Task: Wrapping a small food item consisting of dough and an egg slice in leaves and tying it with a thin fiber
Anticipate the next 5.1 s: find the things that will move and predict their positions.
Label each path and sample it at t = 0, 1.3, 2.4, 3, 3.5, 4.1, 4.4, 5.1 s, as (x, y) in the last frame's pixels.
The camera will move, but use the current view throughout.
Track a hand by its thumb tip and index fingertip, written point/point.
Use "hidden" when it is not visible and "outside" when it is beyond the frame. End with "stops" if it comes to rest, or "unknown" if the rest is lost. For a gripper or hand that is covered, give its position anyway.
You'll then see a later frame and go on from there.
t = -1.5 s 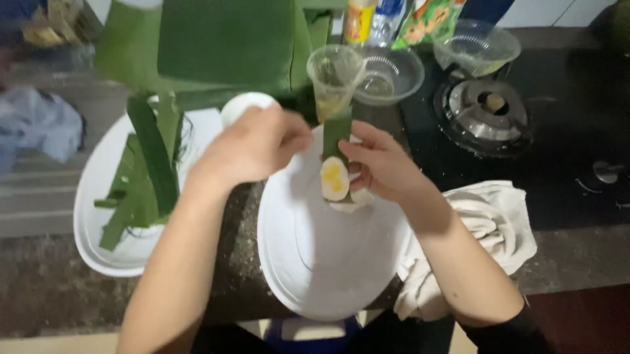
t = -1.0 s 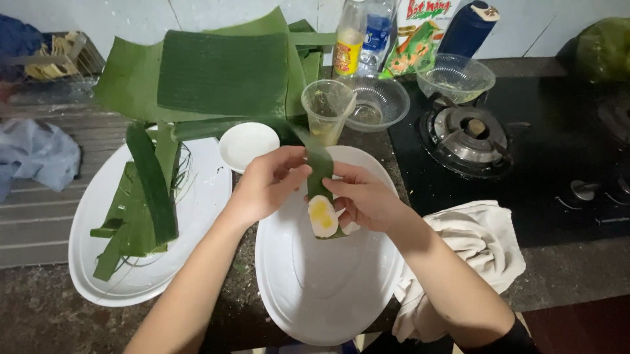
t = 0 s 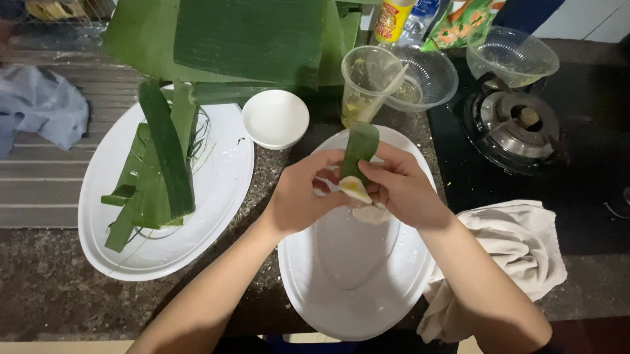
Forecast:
banana leaf strip with filled dough: (357, 165) (332, 161) (359, 219) (367, 222) (364, 228) (366, 237) (364, 230) (367, 228)
left hand: (363, 201)/(353, 158) (333, 166)/(326, 160) (349, 193)/(365, 190) (351, 183)/(363, 177) (341, 170)/(341, 167) (338, 182)/(340, 171) (332, 176)/(332, 168) (335, 175)/(337, 178)
right hand: (359, 166)/(349, 143) (348, 175)/(330, 164) (368, 157)/(349, 156) (363, 161)/(352, 160) (348, 167)/(337, 168) (346, 173)/(331, 164) (341, 188)/(332, 163) (344, 191)/(332, 162)

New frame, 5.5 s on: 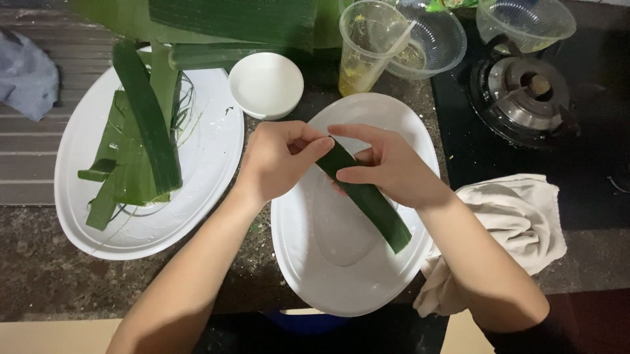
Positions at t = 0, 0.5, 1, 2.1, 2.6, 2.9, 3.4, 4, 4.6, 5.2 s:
banana leaf strip with filled dough: (362, 191) (364, 189) (361, 179) (359, 176) (358, 176) (357, 175) (359, 170) (358, 168) (359, 169) (346, 167)
left hand: (323, 139)/(326, 143) (329, 149)/(329, 148) (323, 141)/(324, 138) (321, 161)/(332, 129) (324, 160)/(331, 129) (324, 161)/(331, 131) (321, 153)/(330, 126) (317, 154)/(327, 132) (322, 155)/(330, 131) (316, 141)/(321, 128)
right hand: (343, 174)/(335, 133) (341, 173)/(331, 132) (337, 161)/(335, 134) (345, 158)/(341, 129) (342, 157)/(337, 131) (340, 156)/(334, 131) (345, 154)/(343, 130) (345, 152)/(345, 131) (344, 150)/(344, 135) (336, 170)/(340, 131)

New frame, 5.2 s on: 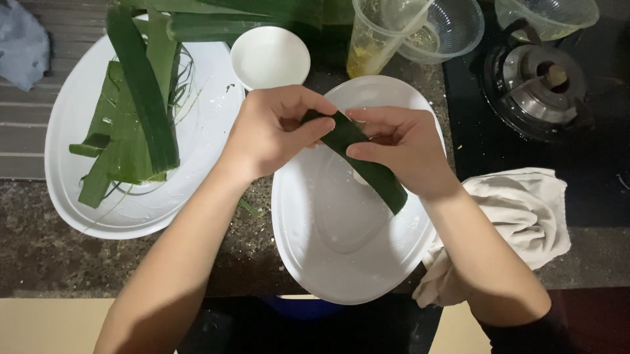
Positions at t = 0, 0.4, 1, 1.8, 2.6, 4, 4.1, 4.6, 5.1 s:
banana leaf strip with filled dough: (356, 152) (357, 150) (358, 150) (355, 154) (355, 156) (351, 150) (349, 141) (327, 126) (331, 130)
left hand: (326, 122)/(332, 109) (318, 123)/(327, 105) (318, 127)/(327, 102) (337, 147)/(349, 130) (336, 155)/(345, 136) (338, 147)/(342, 150) (339, 137)/(345, 140) (338, 123)/(342, 115) (344, 134)/(338, 115)
right hand: (345, 155)/(350, 114) (348, 153)/(352, 109) (348, 154)/(349, 119) (352, 151)/(353, 128) (351, 157)/(352, 128) (360, 155)/(364, 111) (356, 144)/(374, 100) (353, 132)/(353, 122) (351, 131)/(351, 117)

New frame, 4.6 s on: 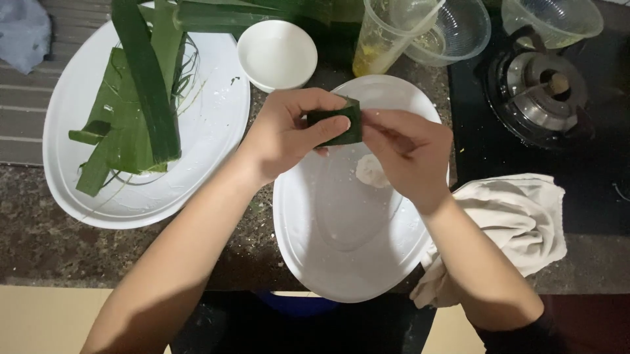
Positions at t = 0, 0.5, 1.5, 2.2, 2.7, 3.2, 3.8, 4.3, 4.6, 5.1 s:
banana leaf strip with filled dough: (337, 123) (340, 127) (347, 127) (342, 135) (339, 138) (345, 141) (342, 133) (336, 140) (345, 141) (349, 142)
left hand: (349, 120)/(352, 112) (354, 131)/(349, 112) (356, 129)/(332, 101) (331, 131)/(334, 127) (329, 130)/(329, 128) (339, 134)/(338, 128) (328, 130)/(328, 121) (326, 133)/(328, 127) (334, 133)/(338, 127) (338, 137)/(340, 128)
right hand: (362, 130)/(363, 120) (360, 129)/(360, 115) (371, 123)/(370, 122) (372, 123)/(370, 122) (367, 131)/(359, 133) (354, 144)/(350, 132) (376, 120)/(358, 128) (371, 122)/(356, 141) (374, 121)/(360, 137) (351, 156)/(352, 127)

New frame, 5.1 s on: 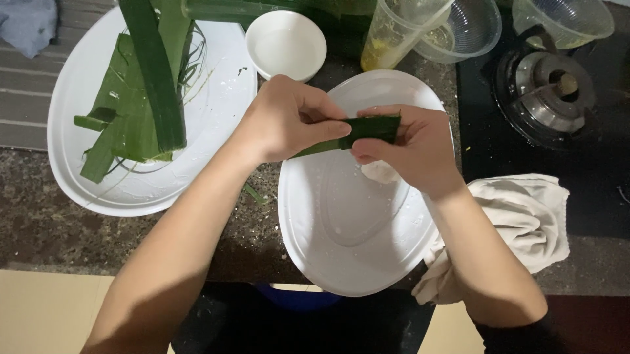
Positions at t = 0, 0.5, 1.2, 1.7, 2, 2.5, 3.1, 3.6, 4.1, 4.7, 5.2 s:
banana leaf strip with filled dough: (358, 133) (354, 134) (365, 126) (373, 133) (375, 127) (365, 115) (361, 118) (371, 109) (377, 100) (366, 110) (369, 113)
thin tying fiber: hidden hidden hidden hidden hidden hidden hidden hidden hidden (194, 56) (203, 1)
left hand: (348, 127)/(350, 118) (344, 127)/(345, 120) (333, 121)/(356, 104) (354, 125)/(367, 100) (354, 117)/(363, 97) (343, 108)/(348, 88) (337, 99)/(340, 97) (344, 104)/(347, 98) (208, 18)/(211, 45) (184, 84)/(197, 73) outside
right hand: (359, 148)/(361, 118) (364, 140)/(360, 117) (374, 127)/(376, 110) (370, 124)/(368, 108) (363, 131)/(365, 109) (393, 106)/(370, 105) (385, 110)/(370, 120) (381, 118)/(374, 119) (384, 108)/(384, 127) (376, 116)/(392, 144) (382, 119)/(377, 134)

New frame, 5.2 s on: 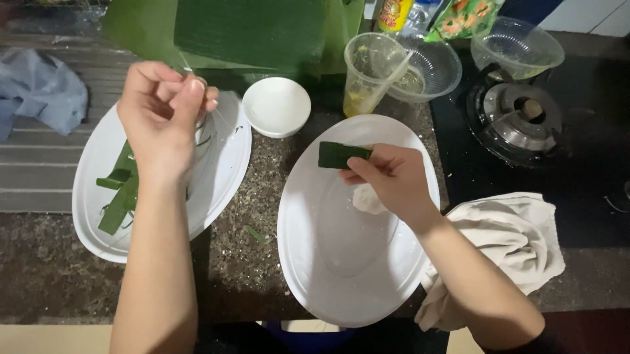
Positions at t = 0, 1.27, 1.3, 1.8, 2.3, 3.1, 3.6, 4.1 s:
banana leaf strip with filled dough: (343, 156) (342, 173) (342, 174) (341, 170) (339, 165) (332, 180) (333, 181) (338, 177)
thin tying fiber: (204, 91) (309, 196) (310, 196) (319, 175) (321, 152) (331, 161) (336, 165) (344, 172)
left hand: (198, 80)/(180, 80) (332, 166)/(323, 162) (332, 166)/(324, 162) (325, 156)/(324, 151) (316, 145)/(327, 137) (322, 152)/(328, 140) (329, 159)/(336, 149) (337, 168)/(347, 161)
right hand: (354, 161)/(352, 173) (336, 176)/(334, 171) (335, 176)/(334, 171) (342, 170)/(343, 173) (351, 167)/(349, 173) (342, 178)/(339, 177) (343, 177)/(343, 183) (341, 169)/(338, 176)

